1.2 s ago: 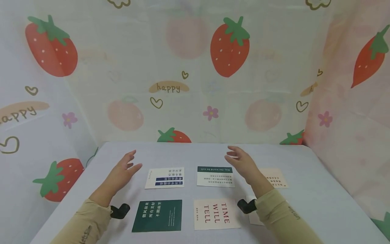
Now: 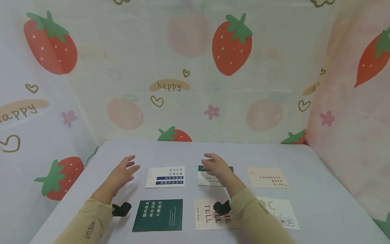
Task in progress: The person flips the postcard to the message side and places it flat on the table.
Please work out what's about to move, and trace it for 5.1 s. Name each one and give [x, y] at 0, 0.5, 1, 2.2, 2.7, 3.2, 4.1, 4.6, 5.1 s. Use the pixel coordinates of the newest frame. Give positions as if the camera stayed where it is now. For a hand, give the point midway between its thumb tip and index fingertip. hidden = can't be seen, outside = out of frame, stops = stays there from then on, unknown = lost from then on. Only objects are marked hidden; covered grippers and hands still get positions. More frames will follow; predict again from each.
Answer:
right hand: [200, 155] [192, 157] [188, 159] [184, 165] [183, 166] [182, 166] [180, 168] [181, 167] [182, 165]

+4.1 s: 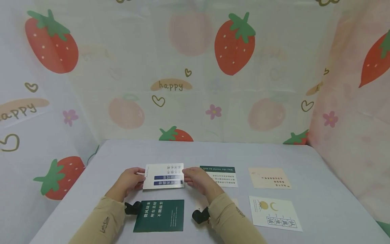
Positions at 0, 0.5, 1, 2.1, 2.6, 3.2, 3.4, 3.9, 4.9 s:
white postcard with blue stripes: [164, 176] [164, 175] [166, 171] [167, 169] [166, 168] [165, 168] [165, 167] [164, 167] [165, 171]

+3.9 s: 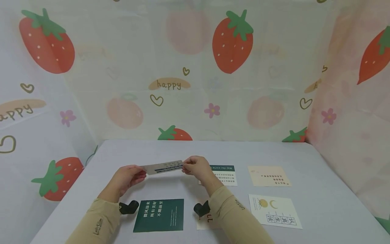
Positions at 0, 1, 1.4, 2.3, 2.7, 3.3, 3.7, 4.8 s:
white postcard with blue stripes: [163, 167] [164, 170] [165, 169] [164, 168] [166, 166] [164, 167] [162, 169] [160, 174]
left hand: [146, 165] [147, 167] [146, 166] [145, 163] [146, 166] [145, 168] [144, 169] [141, 173]
right hand: [182, 162] [182, 162] [183, 161] [182, 168] [182, 166] [182, 167] [180, 170] [176, 174]

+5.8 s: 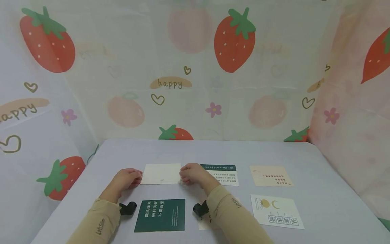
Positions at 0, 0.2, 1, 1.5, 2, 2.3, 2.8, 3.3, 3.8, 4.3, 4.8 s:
left hand: [142, 170] [142, 168] [152, 163] [163, 163] [171, 163] [175, 163] [180, 164] [188, 165] [192, 167] stops
right hand: [179, 169] [180, 167] [196, 160] [209, 160] [220, 160] [224, 160] [231, 162] [234, 165] [232, 165] stops

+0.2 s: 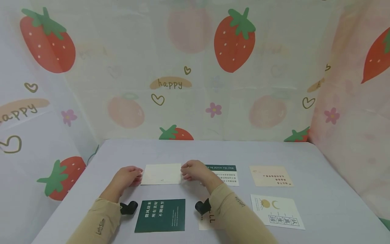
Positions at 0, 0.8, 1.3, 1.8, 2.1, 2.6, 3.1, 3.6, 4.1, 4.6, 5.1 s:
left hand: [143, 168] [152, 163] [164, 163] [171, 163] [175, 163] [181, 164] [188, 166] [192, 168] [193, 167] [192, 167] [195, 169]
right hand: [180, 167] [196, 160] [209, 160] [220, 160] [225, 160] [232, 162] [234, 165] [233, 165] [231, 166] stops

